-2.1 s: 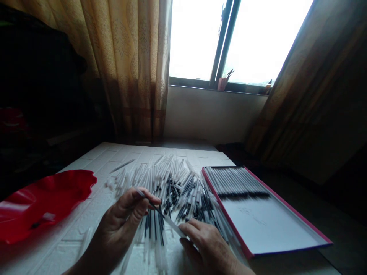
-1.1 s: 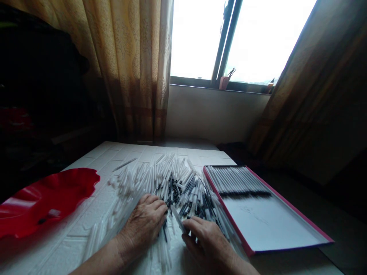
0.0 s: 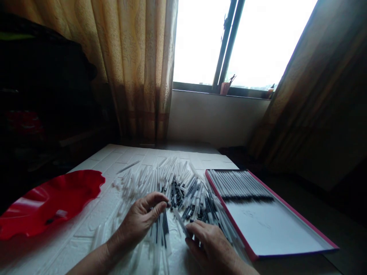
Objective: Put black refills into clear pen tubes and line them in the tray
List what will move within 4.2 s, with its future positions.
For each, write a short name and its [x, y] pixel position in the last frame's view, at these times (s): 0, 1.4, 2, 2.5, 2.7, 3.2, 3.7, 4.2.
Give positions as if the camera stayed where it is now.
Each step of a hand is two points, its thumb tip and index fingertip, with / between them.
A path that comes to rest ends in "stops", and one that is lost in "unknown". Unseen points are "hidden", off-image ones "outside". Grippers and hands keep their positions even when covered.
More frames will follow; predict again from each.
clear pen tube: [182, 225] [183, 218] [183, 215] [185, 215] [182, 218] stops
small pen tip: [169, 202] [165, 203] [165, 205] [166, 205] [162, 212] stops
left hand: [165, 203]/[168, 206] [166, 205]/[165, 203] [167, 205]/[165, 206] [167, 207]/[166, 206] [164, 203]/[155, 222] stops
right hand: [191, 241]/[188, 242] [194, 228]/[187, 225] [194, 222]/[189, 219] [195, 220]/[193, 224] [194, 224]/[190, 225] stops

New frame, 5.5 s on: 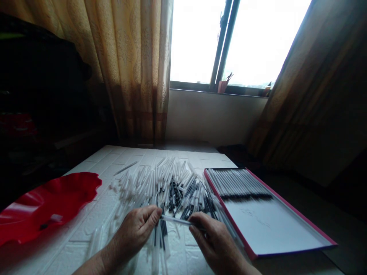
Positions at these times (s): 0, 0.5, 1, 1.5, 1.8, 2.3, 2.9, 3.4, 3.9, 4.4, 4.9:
clear pen tube: [181, 222] [181, 222] [180, 221] [181, 222] [181, 222] [181, 221] [181, 230] [188, 238] [193, 230] [189, 237] [193, 235]
small pen tip: [161, 216] [161, 217] [161, 216] [162, 217] [162, 217] [161, 215] [163, 220] [165, 220] [171, 237] hidden hidden
left hand: [161, 210]/[150, 228] [160, 210]/[149, 227] [161, 210]/[151, 227] [161, 212]/[152, 228] [161, 212]/[156, 226] [160, 211]/[155, 225] [161, 214]/[156, 228] [164, 207]/[159, 226] [156, 219]/[149, 231] [116, 225]/[110, 225] [116, 212]/[118, 217]
right hand: [193, 228]/[189, 229] [192, 228]/[189, 230] [192, 228]/[189, 229] [192, 228]/[189, 230] [191, 227]/[188, 232] [193, 228]/[191, 232] [188, 238]/[185, 240] [192, 233]/[176, 227] [194, 229]/[184, 231] [188, 234]/[183, 238] [190, 230]/[184, 238]

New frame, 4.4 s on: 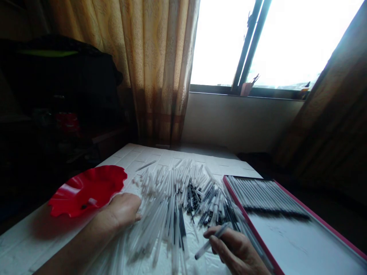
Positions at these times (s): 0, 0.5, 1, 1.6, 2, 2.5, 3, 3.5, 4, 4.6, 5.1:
clear pen tube: [211, 241] [215, 240] [207, 240] [201, 248] [200, 254] [198, 258] [201, 253] [232, 203] [246, 191] [251, 193] hidden
clear pen cap: hidden [145, 196] [181, 223] [188, 239] [190, 246] [190, 248] [192, 245] [220, 194] [238, 180] hidden hidden
left hand: [139, 216]/[134, 215] [142, 203]/[143, 209] [181, 220]/[180, 232] [186, 237]/[187, 244] [187, 243]/[179, 259] [187, 246]/[176, 258] [188, 245]/[183, 258] [181, 220]/[180, 227] [176, 215]/[174, 223] [141, 181]/[145, 181] unknown
right hand: [210, 238]/[204, 241] [213, 233]/[205, 241] [205, 245]/[195, 240] [207, 256]/[197, 258] [204, 260]/[201, 265] [196, 264]/[198, 266] [201, 261]/[199, 262] [237, 207]/[232, 208] [243, 184]/[245, 183] [243, 185]/[245, 188] [236, 219]/[230, 220]

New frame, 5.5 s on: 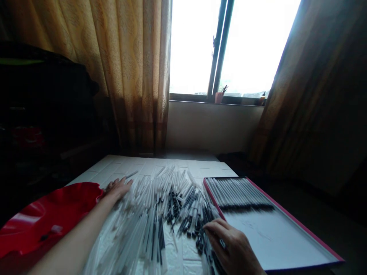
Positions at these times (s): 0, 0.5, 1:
clear pen tube: [128, 176] [134, 189] hidden
left hand: [129, 182]/[126, 178] [134, 197]/[133, 192] [126, 213]/[126, 206]
right hand: [209, 230]/[203, 233] [208, 235]/[202, 239] [207, 237]/[202, 241]

